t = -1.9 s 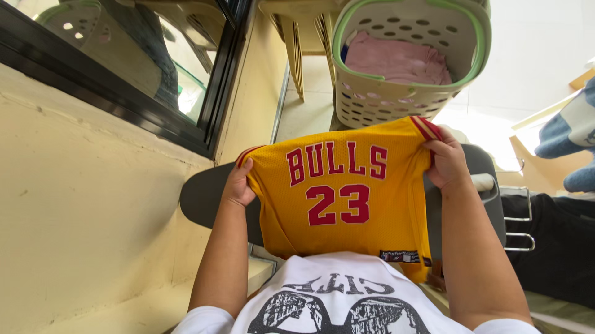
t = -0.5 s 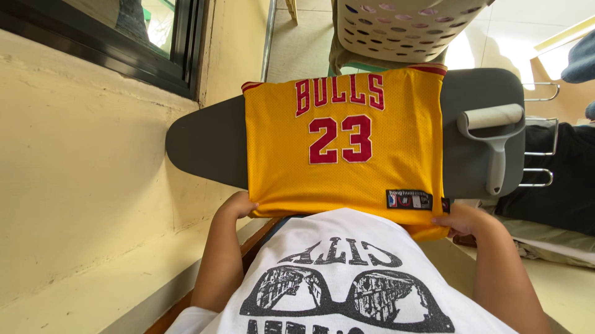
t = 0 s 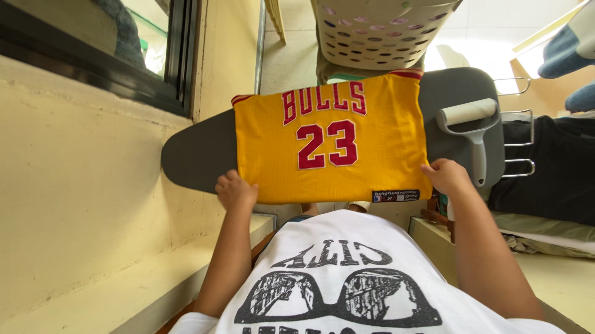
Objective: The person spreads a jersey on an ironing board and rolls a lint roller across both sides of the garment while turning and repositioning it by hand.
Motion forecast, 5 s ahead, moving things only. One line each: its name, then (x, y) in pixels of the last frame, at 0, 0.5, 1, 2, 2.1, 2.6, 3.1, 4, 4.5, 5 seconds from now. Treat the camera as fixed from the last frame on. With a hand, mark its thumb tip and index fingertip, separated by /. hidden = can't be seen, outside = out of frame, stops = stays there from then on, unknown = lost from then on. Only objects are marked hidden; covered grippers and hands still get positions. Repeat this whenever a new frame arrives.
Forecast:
yellow Bulls 23 jersey: (329, 144) (310, 140) (314, 151) (315, 152) (315, 151) (326, 146) (332, 144) (330, 141) (328, 141) (322, 146)
lint roller with gray handle: (471, 128) (471, 128) (471, 128) (471, 128) (471, 128) (413, 119) (264, 188) (224, 190) (218, 191) (215, 170)
left hand: (255, 185)/(232, 174) (386, 114)/(385, 96) (372, 99)/(372, 96) (385, 97)/(392, 85) (388, 95)/(397, 86) (319, 150)/(319, 132) (245, 199)/(238, 197) (246, 205)/(238, 202) (246, 203)/(235, 204) (243, 196)/(230, 196)
right hand: (423, 171)/(432, 174) (393, 186)/(391, 168) (391, 207)/(390, 188) (395, 200)/(394, 207) (399, 198)/(403, 204) (421, 130)/(413, 132) (288, 179)/(295, 174) (265, 173)/(274, 167) (261, 171)/(268, 165) (259, 154)/(270, 148)

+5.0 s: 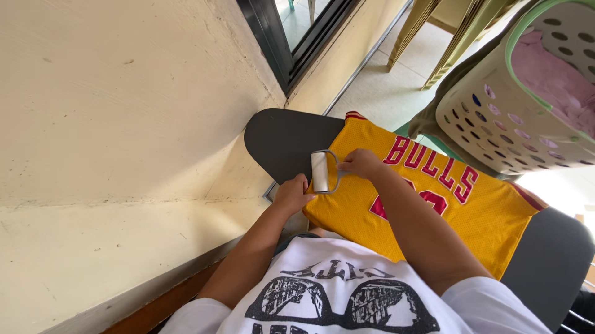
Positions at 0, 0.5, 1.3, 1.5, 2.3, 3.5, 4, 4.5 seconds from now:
lint roller with gray handle: (327, 172) (335, 155) (356, 143) (353, 143) (386, 170) (412, 208) (418, 217) (414, 227)
left hand: (314, 197)/(303, 189) (319, 190)/(322, 179) (315, 185)/(327, 166) (317, 183)/(330, 163) (335, 183)/(338, 154) stops
right hand: (344, 167)/(353, 166) (353, 154)/(361, 155) (376, 143)/(383, 146) (375, 144)/(383, 149) (405, 178)/(405, 179) (414, 204)/(423, 211) (420, 213)/(429, 218) (417, 221)/(427, 232)

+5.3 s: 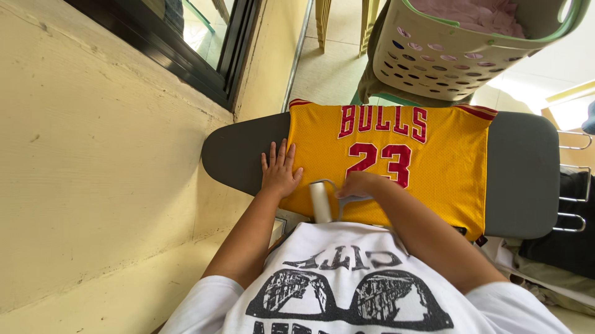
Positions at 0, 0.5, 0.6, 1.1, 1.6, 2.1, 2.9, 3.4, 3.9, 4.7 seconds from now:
lint roller with gray handle: (328, 201) (325, 205) (346, 200) (331, 194) (313, 188) (310, 180) (334, 156) (376, 148) (410, 181) (427, 193)
left hand: (301, 169)/(292, 143) (298, 167)/(290, 145) (296, 170)/(287, 148) (287, 191)/(278, 186) (283, 202)/(273, 192) (278, 207)/(270, 195) (291, 185)/(277, 173) (313, 176)/(304, 148) (348, 172)/(339, 144) (349, 170)/(346, 146)
right hand: (342, 195)/(351, 193) (341, 200)/(349, 195) (357, 195)/(366, 193) (343, 188)/(349, 185) (324, 179)/(334, 178) (321, 171)/(332, 169) (344, 149)/(355, 151) (390, 149)/(391, 150) (425, 182)/(432, 187) (431, 190)/(440, 195)

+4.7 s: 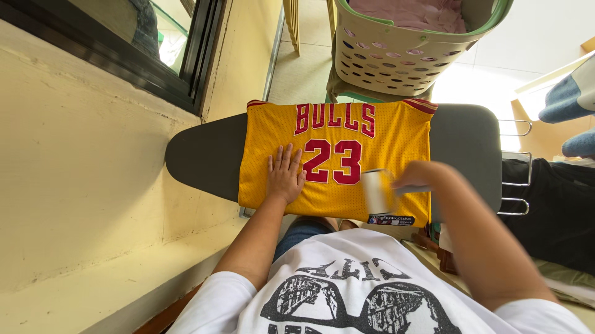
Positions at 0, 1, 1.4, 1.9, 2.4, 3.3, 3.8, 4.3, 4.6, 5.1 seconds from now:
lint roller with gray handle: (383, 191) (378, 177) (336, 163) (348, 151) (355, 144) (323, 126) (331, 124) (350, 143) (380, 178) (391, 184)
left hand: (304, 171)/(299, 148) (307, 194)/(290, 149) (308, 193)/(290, 148) (315, 180)/(293, 137) (313, 179)/(294, 137) (311, 179)/(291, 138) (312, 179)/(292, 138) (313, 178)/(294, 137) (337, 190)/(327, 141) (355, 189)/(343, 142)
right hand: (386, 188)/(397, 192) (384, 174)/(392, 178) (349, 162)/(357, 167) (361, 150)/(369, 155) (366, 150)/(362, 144) (338, 124)/(347, 130) (345, 122)/(350, 129) (358, 147)/(363, 161) (387, 185)/(389, 197) (397, 189)/(397, 203)

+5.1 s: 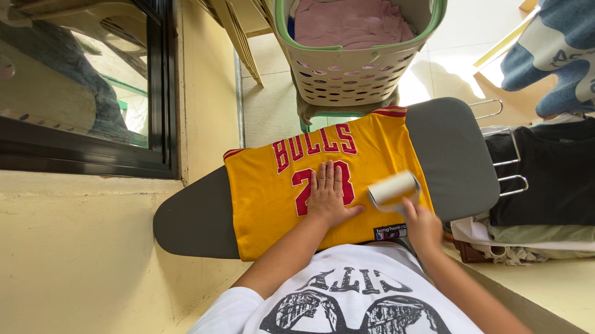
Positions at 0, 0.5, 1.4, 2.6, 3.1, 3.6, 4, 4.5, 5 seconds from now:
lint roller with gray handle: (396, 194) (407, 178) (392, 151) (417, 222) (412, 214) (431, 208) (408, 208) (442, 204) (406, 179)
left hand: (362, 210)/(336, 167) (359, 212)/(346, 171) (370, 207)/(351, 164) (367, 206)/(347, 163) (364, 205)/(345, 163) (342, 201)/(340, 173) (342, 199)/(339, 174) (352, 212)/(339, 173) (358, 219)/(336, 170)
right hand: (404, 198)/(407, 211) (413, 179)/(419, 192) (398, 155)/(401, 170) (424, 227)/(425, 237) (420, 222)/(421, 234) (438, 211)/(446, 215) (410, 205)/(420, 204) (440, 196)/(451, 197) (410, 173)/(420, 171)

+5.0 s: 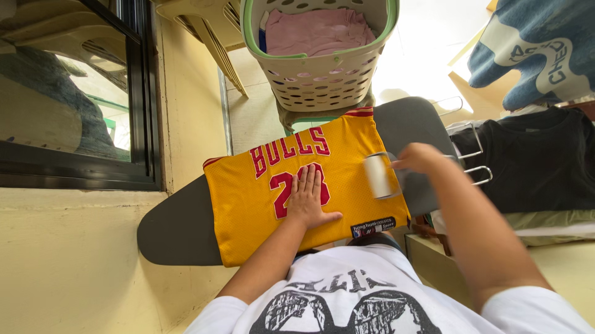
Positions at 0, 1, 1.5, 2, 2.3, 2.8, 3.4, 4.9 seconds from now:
lint roller with gray handle: (386, 174) (340, 149) (337, 131) (379, 170) (375, 160) (358, 129) (329, 157) (408, 181)
left hand: (341, 215)/(317, 169) (343, 209)/(316, 167) (341, 210)/(316, 167) (341, 207)/(316, 166) (341, 209)/(316, 167) (340, 208)/(315, 167) (340, 206)/(305, 169) (253, 217)/(236, 203)
right hand: (389, 168)/(399, 165) (350, 154)/(357, 161) (350, 140)/(358, 150) (387, 178)/(394, 195) (382, 170)/(387, 184) (365, 141)/(369, 151) (343, 159)/(352, 164) (416, 179)/(423, 176)

